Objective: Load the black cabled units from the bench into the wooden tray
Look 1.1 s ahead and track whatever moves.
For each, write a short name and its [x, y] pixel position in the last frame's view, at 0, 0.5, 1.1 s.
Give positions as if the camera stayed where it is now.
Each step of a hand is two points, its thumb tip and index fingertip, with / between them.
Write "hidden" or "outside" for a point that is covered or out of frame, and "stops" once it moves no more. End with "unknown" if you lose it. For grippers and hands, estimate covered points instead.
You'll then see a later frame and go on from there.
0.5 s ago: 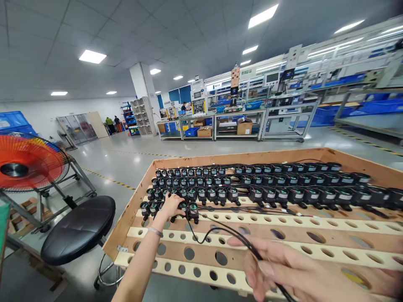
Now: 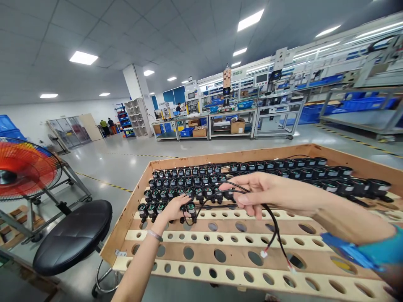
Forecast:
left hand: [189, 216]/[191, 199] [191, 200]/[183, 206] [192, 202]/[186, 207]

